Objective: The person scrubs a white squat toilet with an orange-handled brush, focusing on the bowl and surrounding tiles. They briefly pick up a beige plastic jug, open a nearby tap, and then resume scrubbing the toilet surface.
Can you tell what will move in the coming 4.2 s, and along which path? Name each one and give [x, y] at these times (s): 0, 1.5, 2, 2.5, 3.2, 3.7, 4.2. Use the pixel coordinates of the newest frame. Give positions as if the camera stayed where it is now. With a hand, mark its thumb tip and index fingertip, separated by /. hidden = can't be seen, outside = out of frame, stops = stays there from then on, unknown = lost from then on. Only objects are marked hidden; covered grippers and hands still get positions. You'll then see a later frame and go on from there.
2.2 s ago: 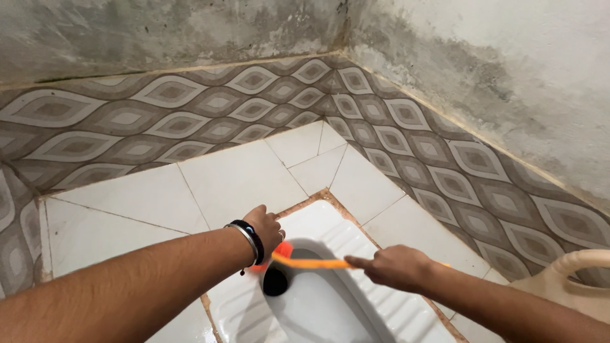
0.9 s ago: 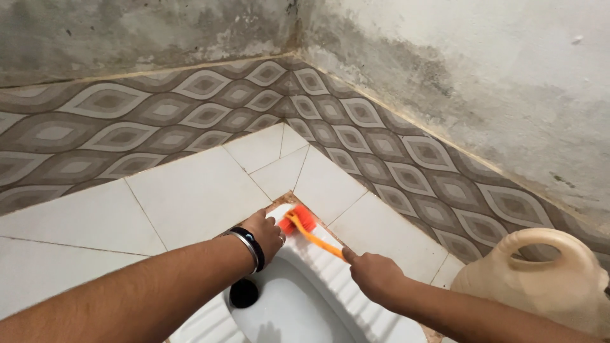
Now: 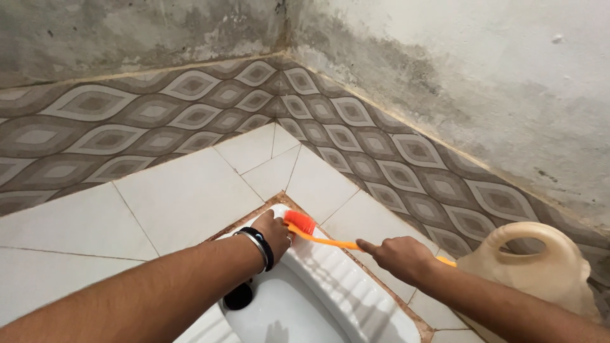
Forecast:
orange-handled toilet brush: [357, 246] [419, 251] [455, 252] [467, 252] [478, 243] [494, 246] [509, 248]
left hand: [273, 251]/[284, 239] [308, 254]/[315, 237] [327, 260]/[333, 238] [374, 266]/[376, 245] [484, 255]/[474, 246] [506, 253]/[494, 247] [520, 254]/[507, 251]
right hand: [389, 257]/[362, 238] [454, 255]/[425, 242] [486, 258]/[458, 246] [498, 260]/[477, 245] [606, 208]/[601, 193] outside outside

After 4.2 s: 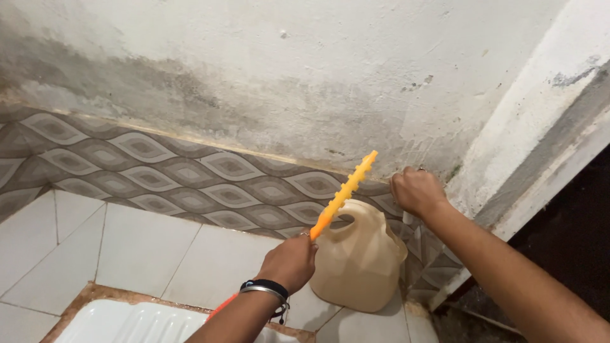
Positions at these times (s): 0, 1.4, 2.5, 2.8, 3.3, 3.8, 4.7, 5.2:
orange-handled toilet brush: [307, 244] [308, 245] [283, 240] [283, 238] [252, 233] [189, 236] [93, 257] outside
beige plastic jug: [358, 257] [358, 257] [354, 250] [354, 258] [372, 270] [333, 282] [263, 283] [215, 290]
left hand: [314, 247]/[308, 246] [317, 248]/[310, 248] [288, 246]/[281, 237] [290, 240]/[284, 238] [260, 237]/[256, 241] [197, 239]/[202, 243] [98, 262]/[102, 260] [5, 295]/[22, 294]
right hand: [394, 180]/[404, 187] [401, 183]/[401, 183] [321, 202]/[331, 204] [325, 215]/[320, 224] [374, 226]/[362, 244] [324, 226]/[324, 245] [232, 228]/[251, 243] [163, 235]/[188, 251]

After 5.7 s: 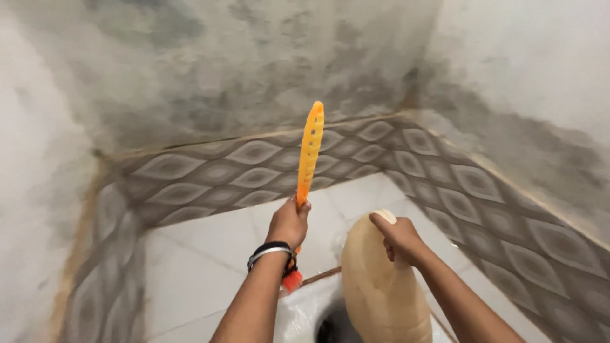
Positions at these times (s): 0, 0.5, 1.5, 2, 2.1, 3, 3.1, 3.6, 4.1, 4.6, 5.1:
orange-handled toilet brush: [302, 198] [195, 208] [383, 204] [495, 239] [518, 249] outside outside outside outside outside outside
beige plastic jug: [383, 281] [294, 313] [498, 337] outside outside outside outside outside outside outside outside
left hand: [308, 201]/[303, 198] [201, 212]/[195, 213] [389, 213]/[385, 219] [501, 250]/[496, 253] [527, 263]/[519, 267] outside outside outside outside outside outside
right hand: [374, 215]/[384, 238] [260, 252]/[283, 265] [509, 287]/[524, 294] outside outside outside outside outside outside outside outside

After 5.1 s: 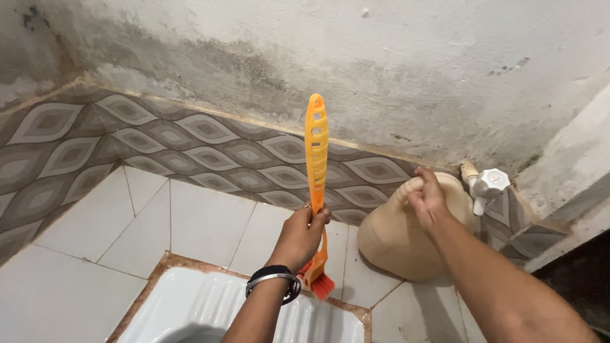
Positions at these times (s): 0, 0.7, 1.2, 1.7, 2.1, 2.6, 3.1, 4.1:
orange-handled toilet brush: [317, 200] [309, 195] [335, 194] [364, 202] [372, 198] [376, 195] [379, 198] [386, 197]
beige plastic jug: [415, 231] [408, 234] [403, 237] [409, 233] [403, 234] [413, 237] [404, 236] [404, 236]
white tap knob: [494, 181] [494, 181] [494, 181] [494, 181] [494, 181] [494, 181] [494, 181] [482, 173]
left hand: [326, 209]/[326, 217] [317, 208]/[318, 213] [343, 205]/[342, 210] [372, 216]/[368, 218] [382, 213]/[377, 215] [382, 212]/[380, 215] [388, 211]/[385, 214] [396, 207]/[388, 211]
right hand: [420, 169]/[418, 173] [389, 183]/[395, 181] [408, 186]/[404, 213] [448, 220]/[457, 217] [432, 242]/[446, 221] [448, 245]/[458, 223] [480, 220]/[486, 210] [462, 187]/[464, 171]

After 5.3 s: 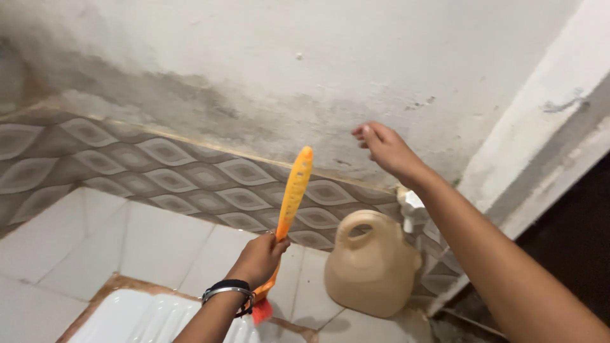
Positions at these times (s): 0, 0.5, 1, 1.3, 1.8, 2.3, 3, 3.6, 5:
orange-handled toilet brush: [282, 233] [197, 259] [170, 305] outside [161, 333] [182, 309] outside [153, 318] outside
left hand: [288, 242]/[282, 248] [181, 268]/[180, 265] outside/[53, 333] outside outside outside outside outside outside
right hand: [363, 129]/[354, 135] [177, 262]/[194, 264] [186, 314]/[178, 305] outside [174, 337]/[148, 331] [191, 315]/[182, 299] outside/[144, 337] [161, 320]/[181, 319] outside/[146, 341]

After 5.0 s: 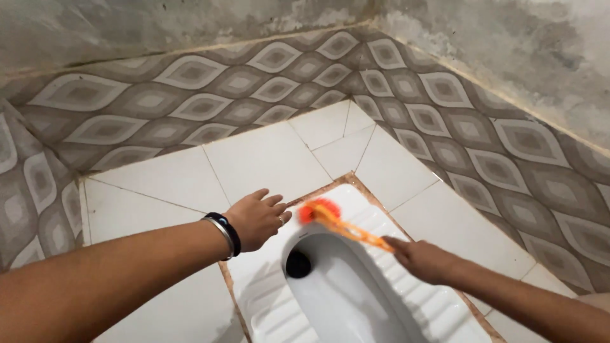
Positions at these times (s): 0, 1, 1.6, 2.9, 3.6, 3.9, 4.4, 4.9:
orange-handled toilet brush: [381, 244] [365, 261] [411, 242] [479, 284] [511, 297] [533, 294] [530, 304] [552, 294]
left hand: [273, 233]/[286, 213] [287, 238]/[304, 220] [304, 236]/[321, 217] [368, 245]/[389, 226] [392, 247]/[414, 231] [400, 252]/[417, 238] [421, 256]/[442, 237] [428, 255]/[451, 238]
right hand: [395, 255]/[386, 238] [375, 270]/[362, 251] [418, 251]/[410, 235] [504, 302]/[482, 277] [535, 313]/[510, 290] [562, 315]/[535, 287] [568, 323]/[536, 296] [585, 316]/[557, 287]

